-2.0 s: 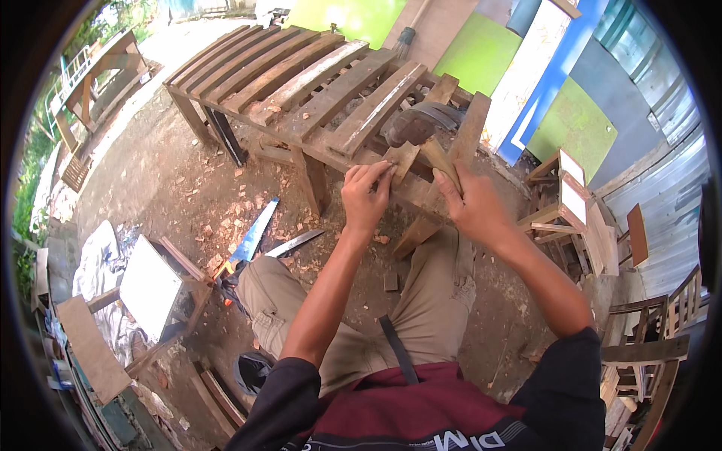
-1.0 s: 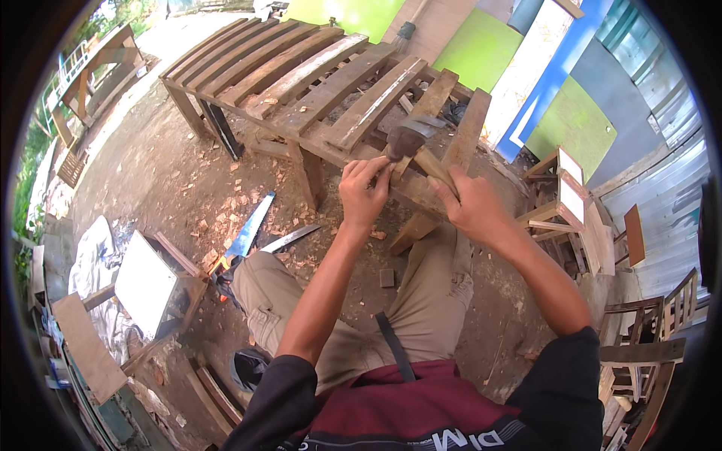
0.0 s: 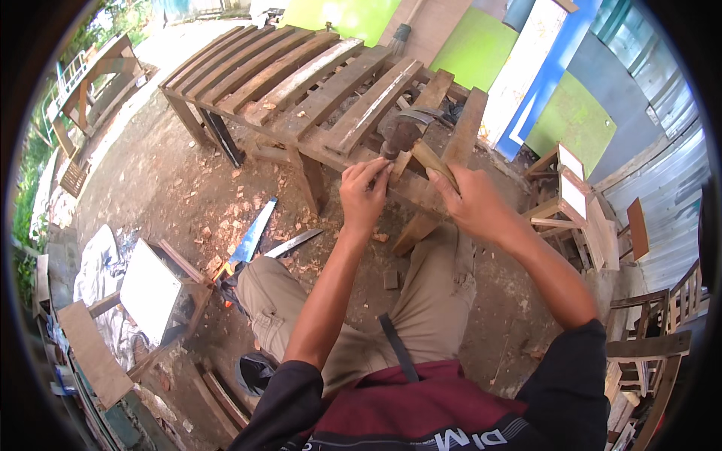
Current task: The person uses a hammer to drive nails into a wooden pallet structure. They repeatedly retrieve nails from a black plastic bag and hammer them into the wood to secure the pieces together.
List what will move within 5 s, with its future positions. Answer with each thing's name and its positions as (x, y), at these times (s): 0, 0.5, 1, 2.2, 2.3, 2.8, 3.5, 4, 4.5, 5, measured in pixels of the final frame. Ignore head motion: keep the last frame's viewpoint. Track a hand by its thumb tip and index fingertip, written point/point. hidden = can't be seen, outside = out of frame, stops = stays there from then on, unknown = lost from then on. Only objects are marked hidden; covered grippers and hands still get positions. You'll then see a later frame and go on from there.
claw hammer with wooden handle: (424, 156) (426, 156) (428, 152) (451, 134) (426, 165) (438, 136) (422, 160) (434, 120) (457, 91) (464, 124)
left hand: (388, 168)/(384, 160) (389, 170)/(383, 162) (399, 182)/(381, 156) (402, 183)/(384, 157) (402, 184)/(384, 159) (397, 182)/(378, 157) (404, 180)/(379, 153) (400, 182)/(377, 155) (398, 180)/(375, 154) (409, 180)/(387, 154)
right hand: (433, 174)/(447, 178) (430, 174)/(449, 187) (436, 177)/(449, 182) (443, 170)/(453, 169) (437, 191)/(449, 187) (440, 166)/(448, 169) (438, 186)/(439, 194) (448, 160)/(456, 178) (453, 147)/(455, 163) (442, 173)/(447, 179)

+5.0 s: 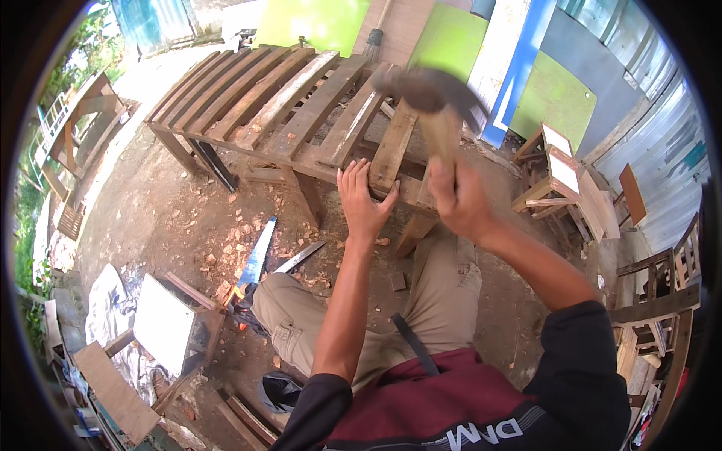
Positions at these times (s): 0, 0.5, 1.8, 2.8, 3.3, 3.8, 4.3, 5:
claw hammer with wooden handle: (438, 127) (411, 187) (344, 252) (275, 342) stops
small open black plastic bag of nails: (279, 391) (279, 391) (279, 391) (279, 391) (278, 374) (305, 348) stops
left hand: (394, 185)/(369, 163) (391, 192)/(367, 170) (269, 259)/(266, 250) (262, 364)/(267, 364) (275, 390)/(271, 385) (304, 361)/(295, 355) (311, 367)/(302, 352) (313, 357)/(302, 353)
right hand: (425, 175)/(429, 178) (420, 191)/(433, 202) (370, 263)/(384, 261) (285, 324)/(280, 314) (292, 376)/(290, 374) (310, 346)/(300, 349) (314, 345)/(307, 347) (302, 344)/(299, 342)

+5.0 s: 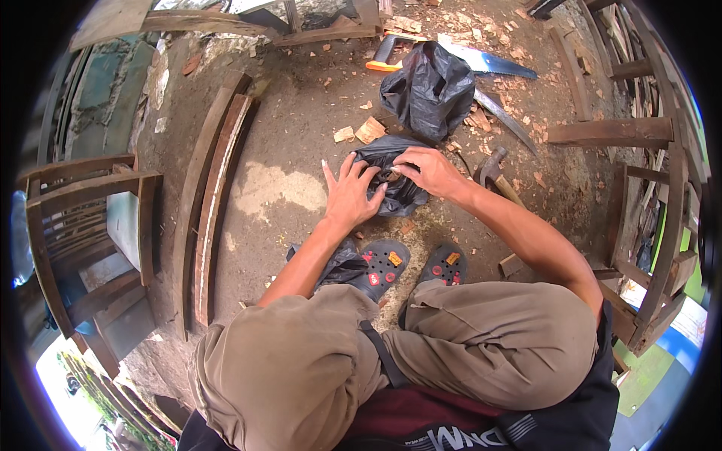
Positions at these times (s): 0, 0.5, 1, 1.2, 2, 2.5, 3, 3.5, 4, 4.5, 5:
claw hammer with wooden handle: (503, 186) (503, 186) (503, 187) (495, 182) (586, 349) (612, 401) (668, 332) hidden hidden hidden (632, 381)
small open black plastic bag of nails: (394, 176) (400, 180) (411, 172) stops
thin metal nail: hidden (399, 159) (432, 142) (442, 126) (687, 149) hidden (678, 236) (674, 242) (674, 242) (683, 248) hidden
left hand: (379, 187)/(377, 169) (394, 173)/(392, 158) (416, 149)/(420, 136) (426, 122)/(428, 116) unknown
right hand: (398, 170)/(397, 162) (403, 146)/(400, 150) (496, 191)/(507, 179) (486, 191)/(499, 186) (560, 369)/(565, 355) (606, 398)/(590, 406) (666, 323)/(656, 327) unknown

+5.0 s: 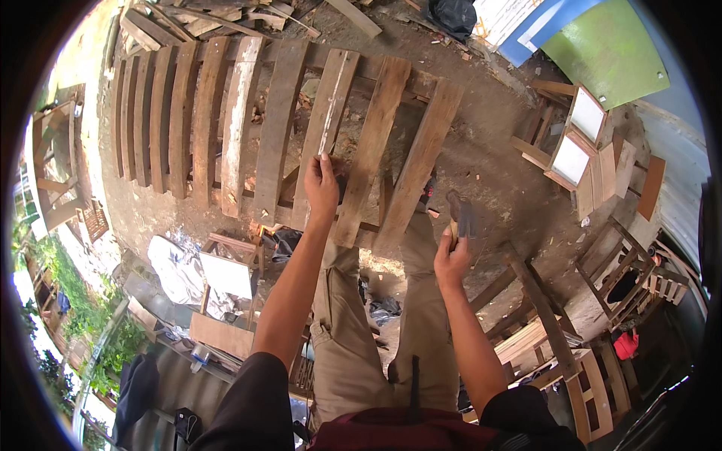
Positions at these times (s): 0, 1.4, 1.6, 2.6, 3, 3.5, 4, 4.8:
claw hammer with wooden handle: (456, 230) (389, 43) (385, 46) (409, 224) (423, 152) (430, 147) (397, 96) hidden
thin metal nail: hidden (365, 138) (365, 135) (335, 181) (340, 183) (338, 175) (350, 135) (349, 141)
left hand: (324, 154)/(335, 161) (362, 142)/(366, 143) (360, 139)/(363, 141) (327, 181)/(335, 192) (332, 186)/(342, 187) (328, 178)/(338, 180) (341, 140)/(343, 135) (341, 140)/(352, 140)
right hand: (446, 231)/(451, 228) (389, 56)/(404, 57) (386, 56)/(402, 55) (394, 217)/(399, 218) (409, 152)/(401, 163) (414, 142)/(411, 155) (380, 106)/(393, 102) (362, 80)/(368, 67)

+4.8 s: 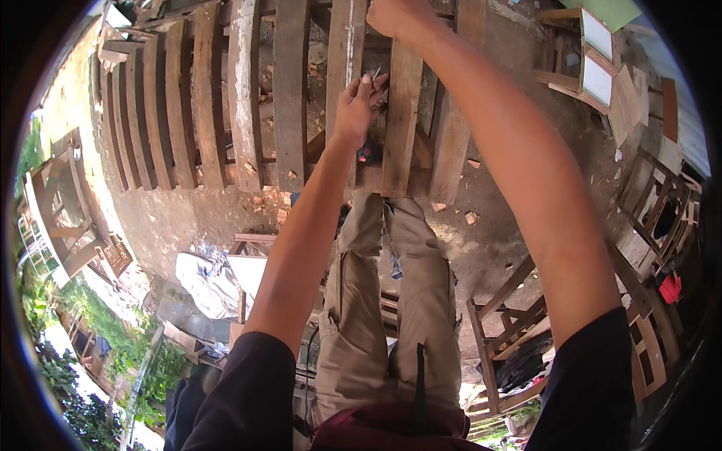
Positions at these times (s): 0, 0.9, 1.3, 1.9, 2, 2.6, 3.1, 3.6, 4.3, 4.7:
claw hammer with wooden handle: hidden (464, 65) (474, 65) (461, 13) (458, 19) (455, 13) (443, 18) outside stops
thin metal nail: (376, 74) outside outside outside outside outside outside outside stops
left hand: (368, 73)/(378, 76) outside outside outside outside outside outside outside stops
right hand: (377, 4)/outside (448, 68)/(448, 69) (455, 71)/(453, 71) (439, 17)/(439, 20) (436, 18)/(438, 23) (435, 20)/(438, 23) (430, 27)/(433, 25) outside/(445, 2) (434, 1)/outside (435, 1)/outside

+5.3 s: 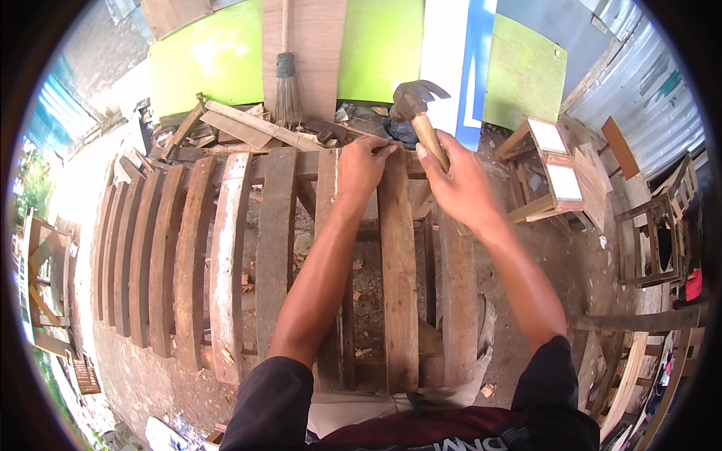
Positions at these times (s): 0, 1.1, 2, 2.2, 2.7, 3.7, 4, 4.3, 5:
claw hammer with wooden handle: (425, 132) (439, 152) (426, 121) (410, 125) (456, 83) (443, 111) (471, 93) (452, 66) (528, 26)
left hand: (393, 146)/(386, 142) (391, 175)/(367, 150) (391, 184)/(376, 174) (382, 186)/(367, 177) (382, 186)/(368, 178) (386, 184)/(372, 177) (391, 183)/(377, 175) (381, 186)/(367, 178) (387, 182)/(373, 176)
right hand: (420, 149)/(430, 142) (440, 171)/(436, 171) (425, 135)/(432, 154) (418, 140)/(428, 167) (461, 98)/(455, 141) (453, 126)/(443, 162) (454, 139)/(445, 159) (465, 112)/(443, 157) (489, 82)/(459, 115)

